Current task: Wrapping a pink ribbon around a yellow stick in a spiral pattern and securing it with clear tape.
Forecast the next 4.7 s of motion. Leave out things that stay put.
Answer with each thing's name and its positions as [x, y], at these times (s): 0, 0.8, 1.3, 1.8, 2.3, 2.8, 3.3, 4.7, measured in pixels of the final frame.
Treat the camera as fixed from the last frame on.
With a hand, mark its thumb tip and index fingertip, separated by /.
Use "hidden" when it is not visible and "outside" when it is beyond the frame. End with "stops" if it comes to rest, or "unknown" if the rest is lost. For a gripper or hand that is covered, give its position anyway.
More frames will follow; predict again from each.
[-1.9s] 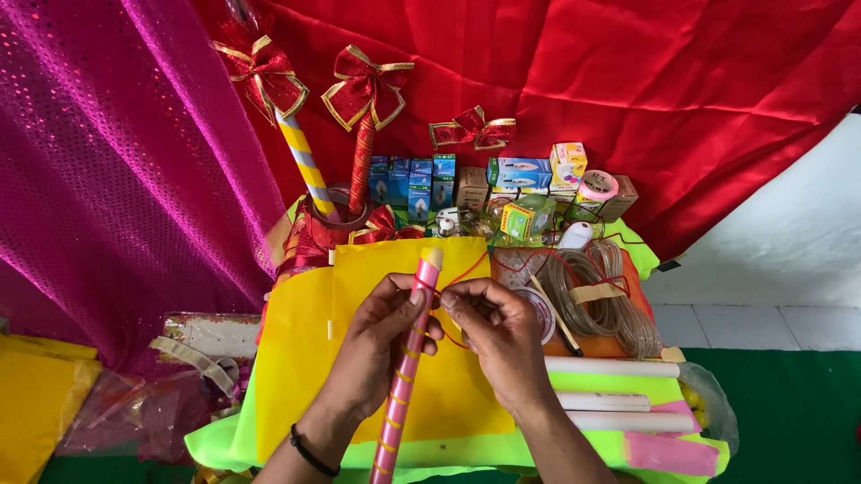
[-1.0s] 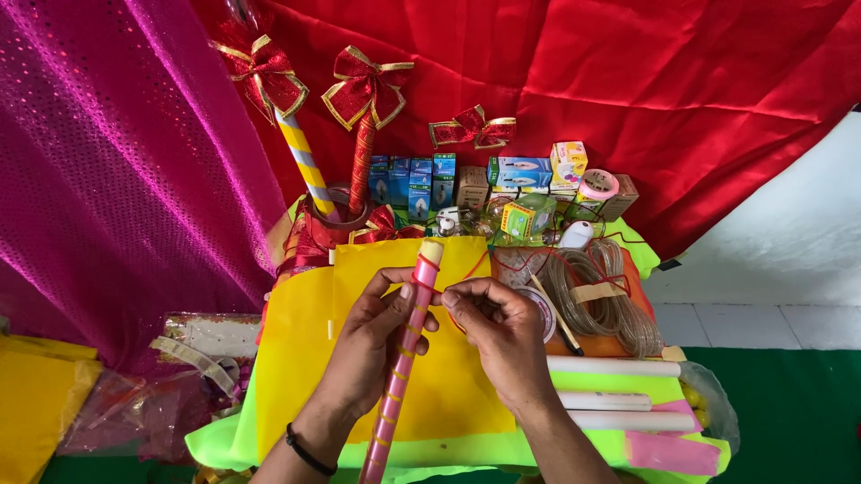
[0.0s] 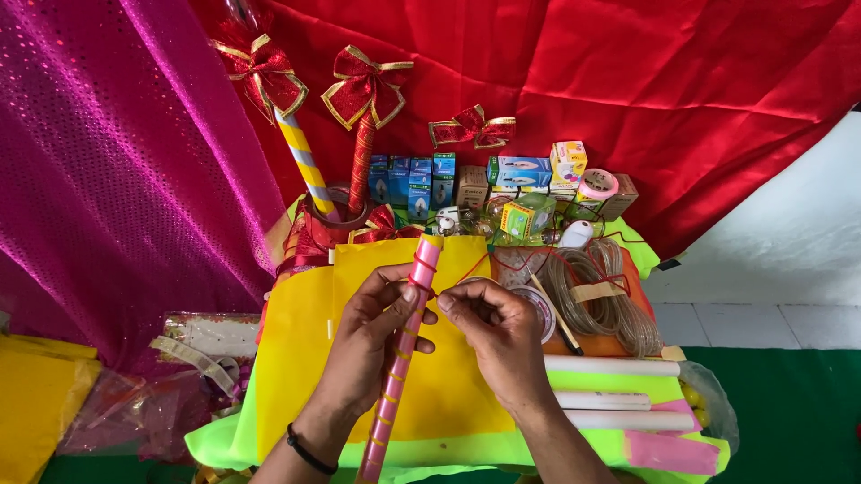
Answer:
left hand: [415, 295]/[423, 273] [417, 294]/[417, 291] [426, 302]/[428, 284] [437, 306]/[432, 277] [442, 305]/[434, 276] [435, 302]/[429, 279] [429, 294]/[431, 279] [421, 295]/[427, 265]

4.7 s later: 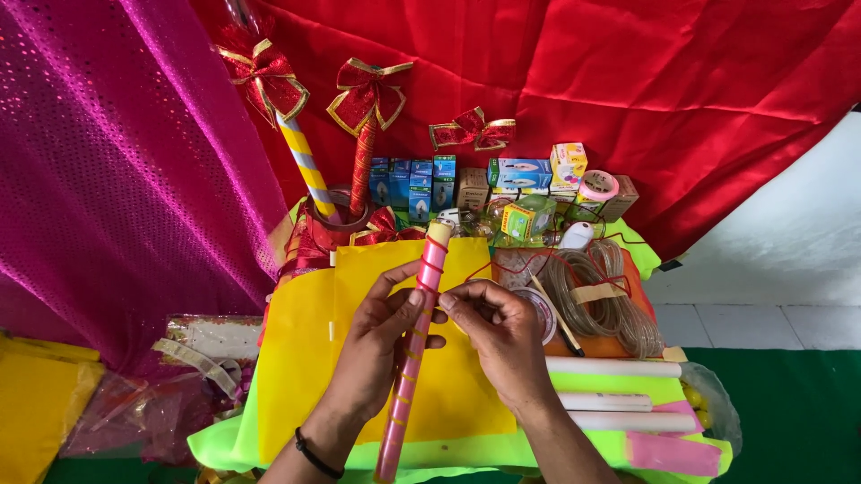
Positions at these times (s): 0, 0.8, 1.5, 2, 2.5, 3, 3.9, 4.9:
thin red cord: [471, 274] [440, 291] [435, 299] [444, 296] [439, 293] [439, 295] [437, 299] [442, 294]
left hand: [422, 297]/[428, 266] [411, 291]/[419, 283] [415, 292]/[423, 285] [435, 309]/[434, 285] [426, 299]/[426, 276] [422, 295]/[420, 275] [419, 294]/[424, 286] [428, 302]/[428, 290]

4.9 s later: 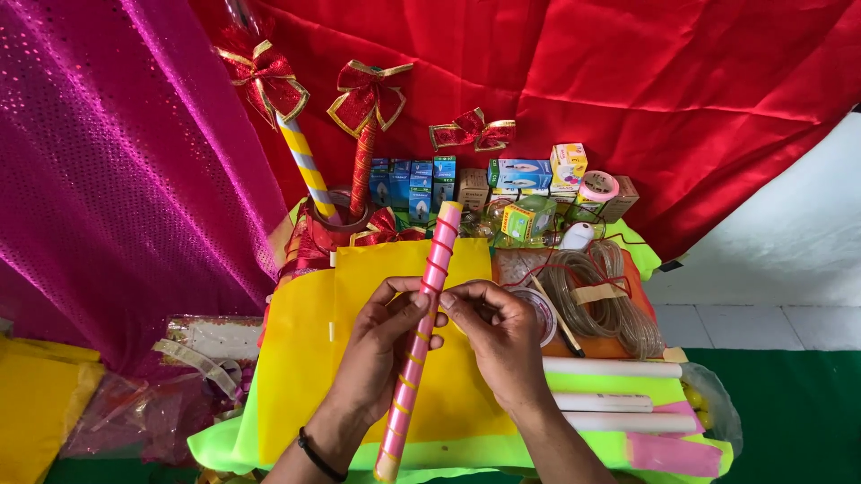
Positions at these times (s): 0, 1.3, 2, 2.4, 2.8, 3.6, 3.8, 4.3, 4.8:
pink ribbon-wrapped yellow stick: [418, 342] [418, 332] [419, 324] [417, 325] [418, 321] [416, 317] stops
left hand: [427, 303]/[428, 290] [428, 309]/[427, 280] [420, 299]/[421, 285] [421, 300]/[419, 285] [413, 292]/[421, 276] [417, 297]/[422, 280] [413, 290]/[420, 281] [415, 297]/[423, 272] [412, 291]/[423, 283]

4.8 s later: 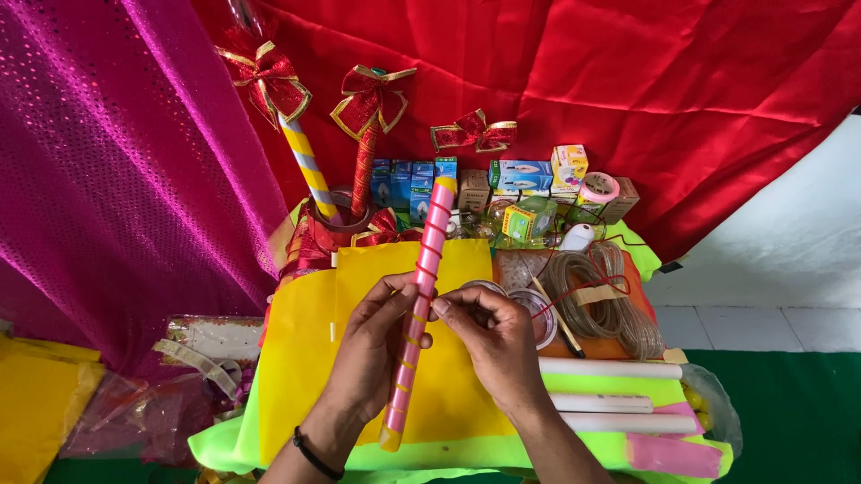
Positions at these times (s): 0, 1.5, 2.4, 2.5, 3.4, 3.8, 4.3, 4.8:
pink ribbon-wrapped yellow stick: [418, 313] [409, 304] [414, 300] [412, 300] [413, 291] [413, 296] [410, 298] [416, 287]
left hand: [413, 292]/[424, 283] [404, 289]/[416, 273] [401, 291]/[420, 275] [414, 297]/[421, 274] [411, 297]/[413, 270] [407, 291]/[422, 276] [413, 296]/[422, 277] [408, 291]/[414, 279]

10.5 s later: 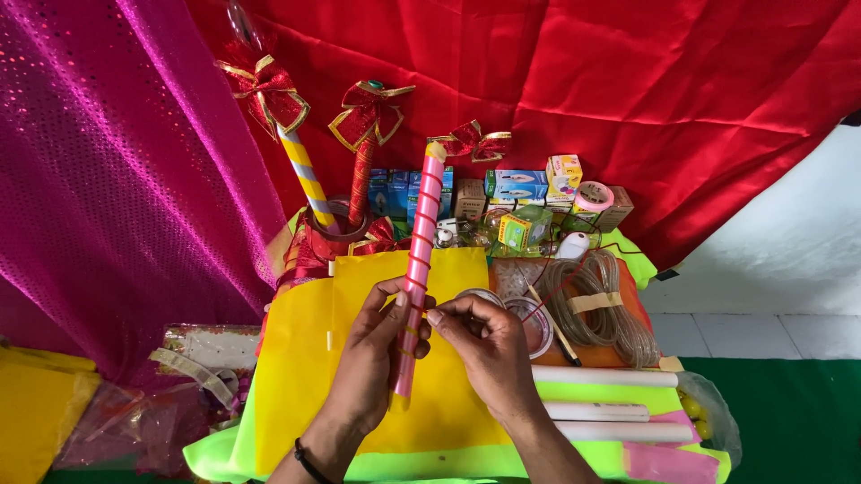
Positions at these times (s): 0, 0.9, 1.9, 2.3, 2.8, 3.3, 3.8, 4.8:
pink ribbon-wrapped yellow stick: [417, 277] [425, 268] [438, 261] [433, 253] [439, 253] [440, 251] [431, 245] [429, 240]
left hand: [406, 299]/[417, 291] [418, 312]/[423, 283] [429, 312]/[436, 287] [418, 305]/[432, 287] [422, 307]/[434, 287] [430, 313]/[436, 281] [417, 309]/[431, 283] [420, 312]/[432, 286]

